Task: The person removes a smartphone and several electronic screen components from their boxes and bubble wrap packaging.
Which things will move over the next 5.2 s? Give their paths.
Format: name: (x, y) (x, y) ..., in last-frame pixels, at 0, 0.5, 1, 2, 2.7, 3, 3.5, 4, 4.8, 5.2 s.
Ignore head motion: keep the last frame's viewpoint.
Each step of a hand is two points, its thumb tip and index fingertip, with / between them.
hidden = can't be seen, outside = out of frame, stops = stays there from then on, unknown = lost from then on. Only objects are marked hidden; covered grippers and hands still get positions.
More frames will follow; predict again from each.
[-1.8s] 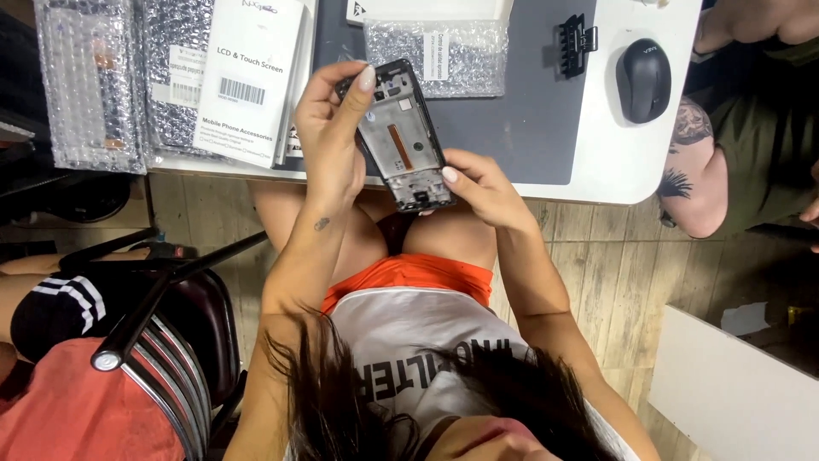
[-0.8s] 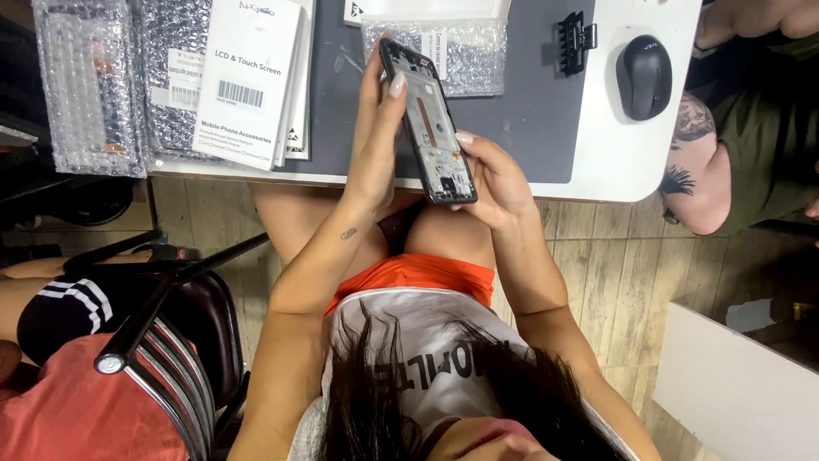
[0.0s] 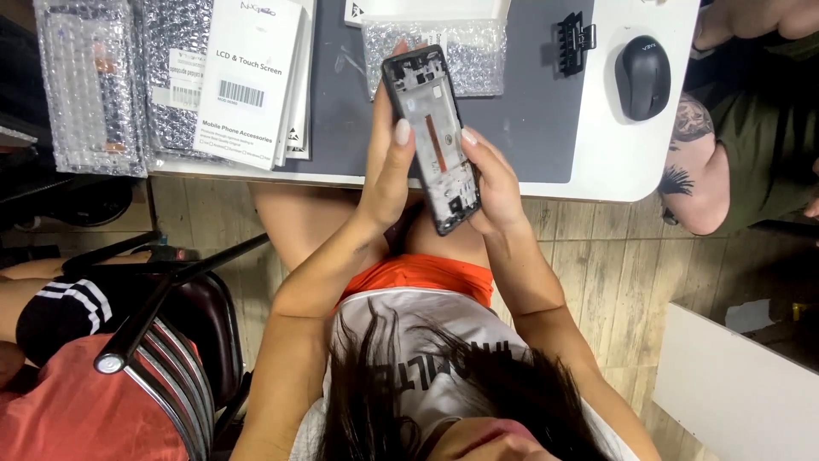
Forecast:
smartphone screen assembly with orange flex cable: (433, 138) (426, 117) outside outside outside outside outside outside outside outside
clear bubble wrap pouch with white label: (438, 54) (438, 54) (438, 54) (438, 54) (435, 52) (434, 52) (433, 51) (424, 52) (416, 24) (420, 19)
left hand: (406, 122)/(402, 53) (388, 87)/(471, 84) outside outside outside outside (501, 66)/outside (482, 66)/outside (475, 36)/outside (477, 53)/outside
right hand: (462, 135)/(439, 132) (467, 124)/(448, 131) outside/(487, 39) (457, 38)/(468, 68) (454, 34)/(450, 23) (459, 32)/(450, 13) outside outside outside outside

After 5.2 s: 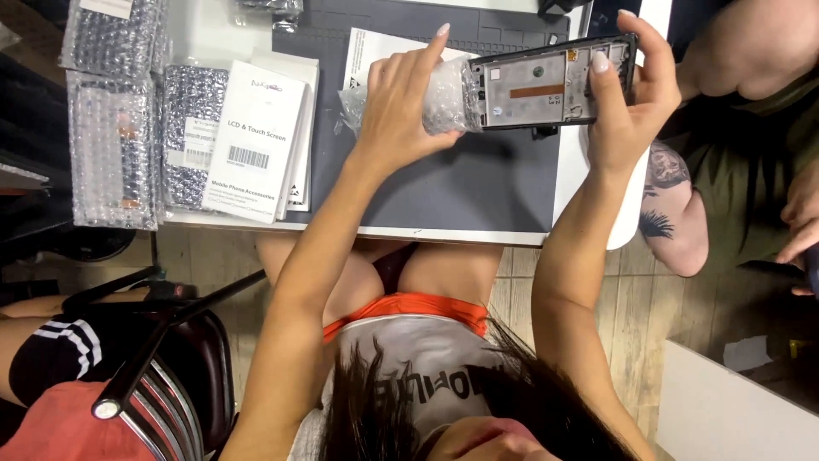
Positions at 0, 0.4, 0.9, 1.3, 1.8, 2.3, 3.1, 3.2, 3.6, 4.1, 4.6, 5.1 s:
smartphone screen assembly with orange flex cable: (550, 85) (524, 114) (504, 155) (485, 161) (493, 153) (495, 163) (512, 155) (512, 161) (504, 176) (496, 186) (456, 159) (438, 176)
clear bubble wrap pouch with white label: (412, 99) (402, 141) (402, 175) (399, 183) (394, 183) (394, 188) (417, 203) (416, 203) (412, 209) (397, 197) (409, 80) (512, 159)
left hand: (462, 134)/(443, 36) (465, 164)/(445, 81) (456, 196)/(435, 114) (455, 200)/(414, 113) (461, 203)/(394, 116) (464, 207)/(404, 126) (414, 166)/(420, 150) (415, 164)/(418, 156) (414, 167)/(414, 170) (416, 163)/(419, 159) (402, 154)/(410, 139) (437, 167)/(442, 152)
right hand: (602, 54)/(623, 22) (572, 76)/(595, 34) (547, 115)/(559, 65) (522, 121)/(529, 74) (544, 115)/(551, 65) (549, 129)/(557, 74) (565, 115)/(575, 73) (564, 121)/(573, 79) (548, 141)/(552, 100) (552, 163)/(559, 126) (477, 206)/(505, 173) (450, 181)/(460, 164)

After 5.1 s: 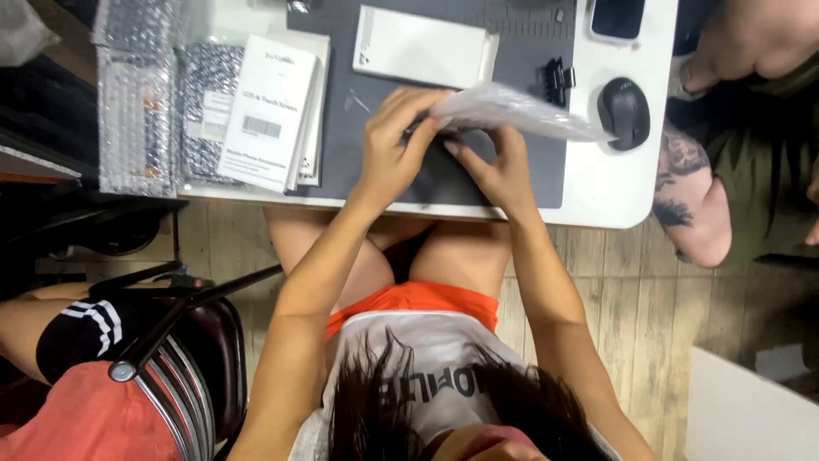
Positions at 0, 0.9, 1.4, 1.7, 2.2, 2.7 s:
smartphone screen assembly with orange flex cable: (442, 132) (429, 121) (429, 112) (431, 110) (402, 114) (422, 143)
clear bubble wrap pouch with white label: (514, 111) (440, 48) (494, 34) (526, 24) (530, 50) (522, 53)
left hand: (438, 115)/(444, 100) (405, 104)/(408, 95) (420, 106)/(416, 113) (421, 106)/(416, 109) (391, 101)/(390, 98) (416, 112)/(414, 101)
right hand: (454, 142)/(465, 125) (465, 107)/(469, 110) (508, 63)/(505, 81) (543, 52)/(551, 42) (556, 60)/(580, 28) (512, 92)/(567, 39)

